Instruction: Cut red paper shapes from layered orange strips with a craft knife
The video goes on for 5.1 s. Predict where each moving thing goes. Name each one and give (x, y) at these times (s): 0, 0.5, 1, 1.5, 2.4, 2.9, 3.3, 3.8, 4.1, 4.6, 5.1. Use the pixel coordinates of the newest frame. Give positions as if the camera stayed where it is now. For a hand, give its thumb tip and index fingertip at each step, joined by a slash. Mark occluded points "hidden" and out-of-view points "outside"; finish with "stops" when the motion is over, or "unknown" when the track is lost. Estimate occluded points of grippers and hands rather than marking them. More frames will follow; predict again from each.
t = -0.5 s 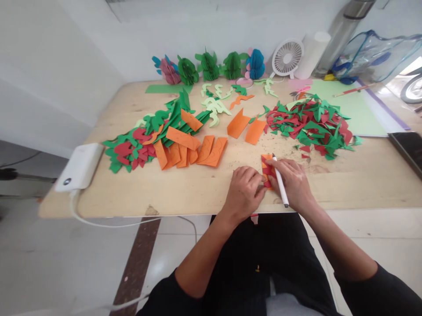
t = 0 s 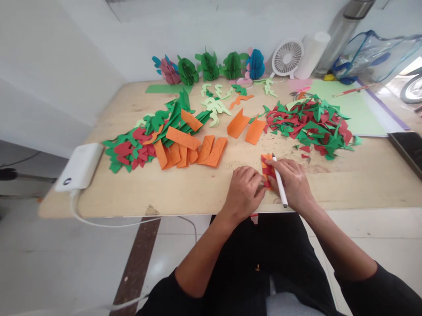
white pen-style craft knife: (280, 183) (279, 183) (279, 182) (279, 183) (278, 182) (284, 179) (297, 160) (291, 154) (291, 155) stops
left hand: (264, 186)/(264, 185) (264, 187)/(264, 187) (265, 184)/(266, 178) (267, 184)/(267, 171) (265, 184)/(265, 173) (265, 184)/(264, 173) stops
right hand: (270, 175)/(265, 164) (270, 174)/(264, 163) (270, 175)/(263, 161) (270, 175)/(263, 161) (270, 175)/(263, 160) (272, 170)/(266, 160) (274, 155)/(269, 153) (268, 154)/(269, 155) (267, 154)/(268, 156) stops

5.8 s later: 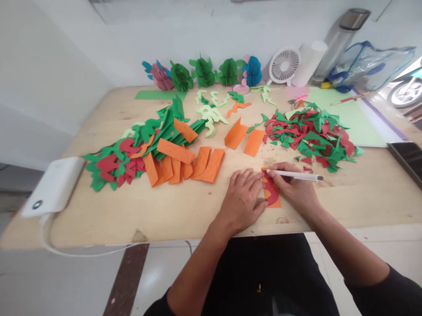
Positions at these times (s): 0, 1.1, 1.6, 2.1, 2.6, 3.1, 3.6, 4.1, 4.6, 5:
white pen-style craft knife: (294, 175) (293, 173) (294, 174) (296, 177) (298, 179) (301, 182) (304, 186) (306, 190) (307, 192) (307, 193)
right hand: (269, 171)/(270, 173) (269, 171)/(270, 173) (270, 172)/(271, 174) (272, 174)/(273, 175) (274, 176)/(275, 177) (277, 178)/(276, 179) (280, 181)/(279, 182) (281, 183)/(281, 185) stops

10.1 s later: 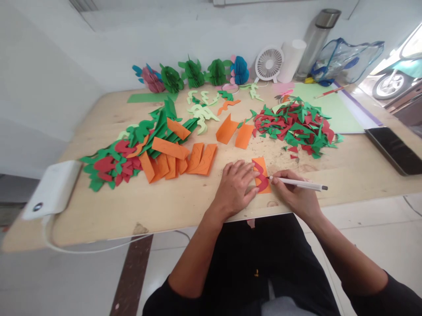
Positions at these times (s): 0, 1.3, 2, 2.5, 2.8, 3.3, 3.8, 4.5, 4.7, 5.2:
white pen-style craft knife: (297, 183) (301, 191) (302, 195) (303, 196) (302, 197) (302, 198) (305, 197) (293, 202) stops
right hand: (272, 179)/(273, 181) (275, 184)/(276, 186) (276, 187)/(277, 189) (276, 188)/(276, 190) (276, 189)/(276, 191) (275, 190)/(275, 192) (277, 190)/(276, 192) (268, 195)/(266, 198) stops

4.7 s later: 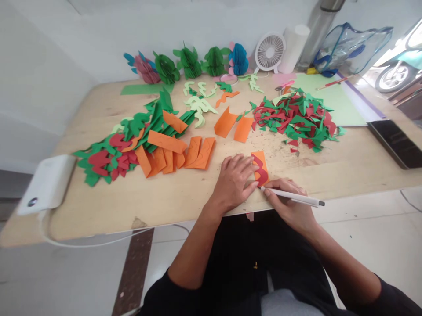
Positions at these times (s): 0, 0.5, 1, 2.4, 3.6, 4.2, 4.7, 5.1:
white pen-style craft knife: (292, 196) (291, 195) (293, 196) (300, 193) (293, 196) (292, 197) (295, 195) (296, 195)

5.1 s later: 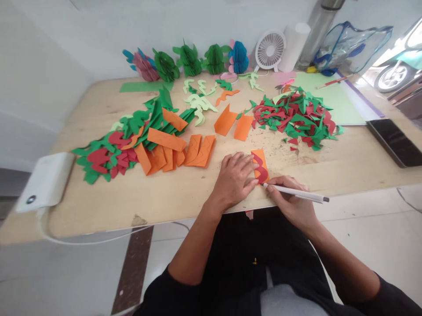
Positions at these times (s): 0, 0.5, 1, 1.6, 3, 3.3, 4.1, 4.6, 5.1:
right hand: (268, 186)/(267, 188) (267, 187)/(265, 189) (269, 186)/(268, 189) (270, 186)/(269, 189) (268, 186)/(268, 189) (266, 187)/(264, 190) (268, 187)/(265, 190) (274, 182)/(274, 186) (271, 180)/(265, 175)

